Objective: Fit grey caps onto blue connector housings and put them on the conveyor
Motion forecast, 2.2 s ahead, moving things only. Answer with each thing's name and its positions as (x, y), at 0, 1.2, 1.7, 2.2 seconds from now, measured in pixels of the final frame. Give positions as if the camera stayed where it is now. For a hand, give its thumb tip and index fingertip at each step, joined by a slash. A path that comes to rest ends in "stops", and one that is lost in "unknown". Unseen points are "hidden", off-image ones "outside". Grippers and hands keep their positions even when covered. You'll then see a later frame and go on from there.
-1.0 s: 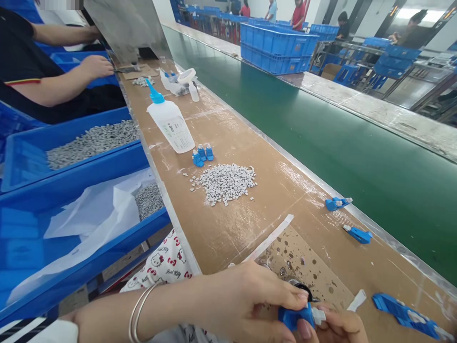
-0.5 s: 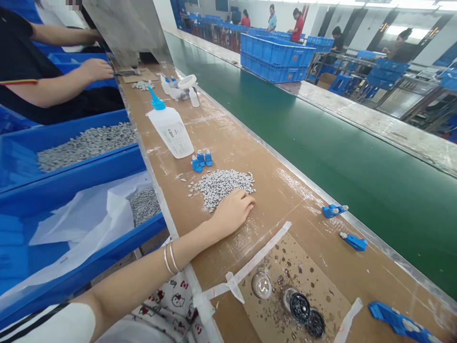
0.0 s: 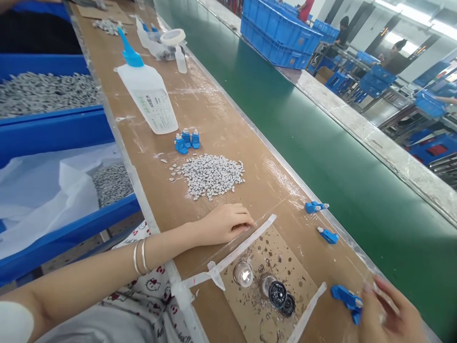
blue connector housing: (328, 235) (326, 315) (325, 308) (325, 302)
small grey cap: hidden hidden (247, 228) (247, 260)
left hand: (247, 225)/(252, 231) (239, 229)/(250, 231) (242, 228)/(246, 231) (241, 255)/(242, 262)
right hand: (363, 287)/(374, 280) (337, 304)/(321, 285) unknown

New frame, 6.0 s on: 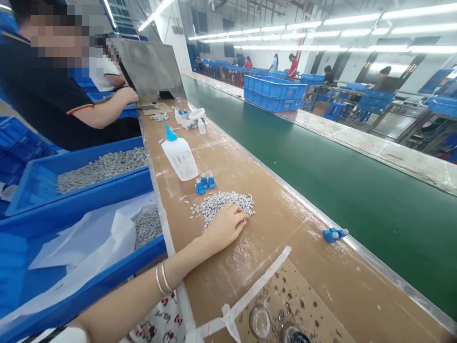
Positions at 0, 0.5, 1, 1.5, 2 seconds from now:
blue connector housing: (330, 236) (330, 236) (331, 243) (337, 272) outside
small grey cap: hidden hidden hidden (248, 271) (254, 281)
left hand: (242, 220)/(248, 223) (248, 242)/(248, 251) (247, 264)/(252, 269) (243, 271)/(245, 274) (249, 281)/(247, 284)

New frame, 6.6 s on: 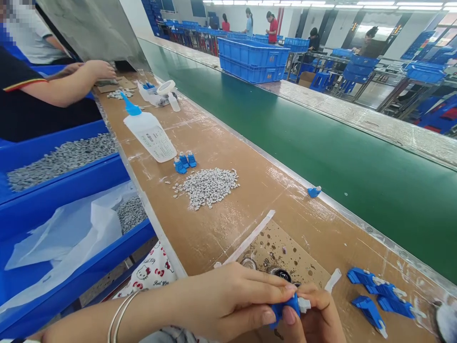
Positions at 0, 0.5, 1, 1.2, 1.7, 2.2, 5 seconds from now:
blue connector housing: (314, 191) (314, 191) (314, 191) (316, 189) (348, 249) hidden (291, 288)
small grey cap: hidden hidden hidden hidden (241, 221) (247, 244) (289, 274)
left hand: (276, 325)/(308, 311) (225, 200)/(233, 196) (240, 185)/(240, 189) (243, 214)/(242, 218) (235, 220)/(242, 223) (240, 241)/(242, 246) (283, 275)/(292, 283)

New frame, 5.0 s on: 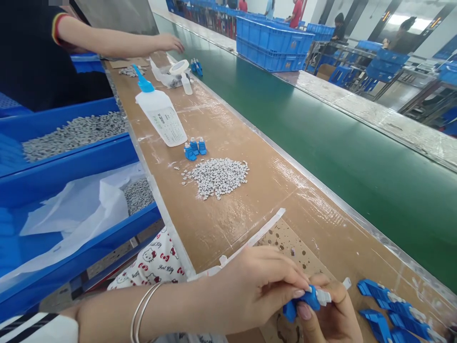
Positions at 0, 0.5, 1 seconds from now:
blue connector housing: (305, 300) (298, 297) (301, 309)
left hand: (303, 289)/(313, 299) (290, 291)/(311, 298) outside/(311, 303)

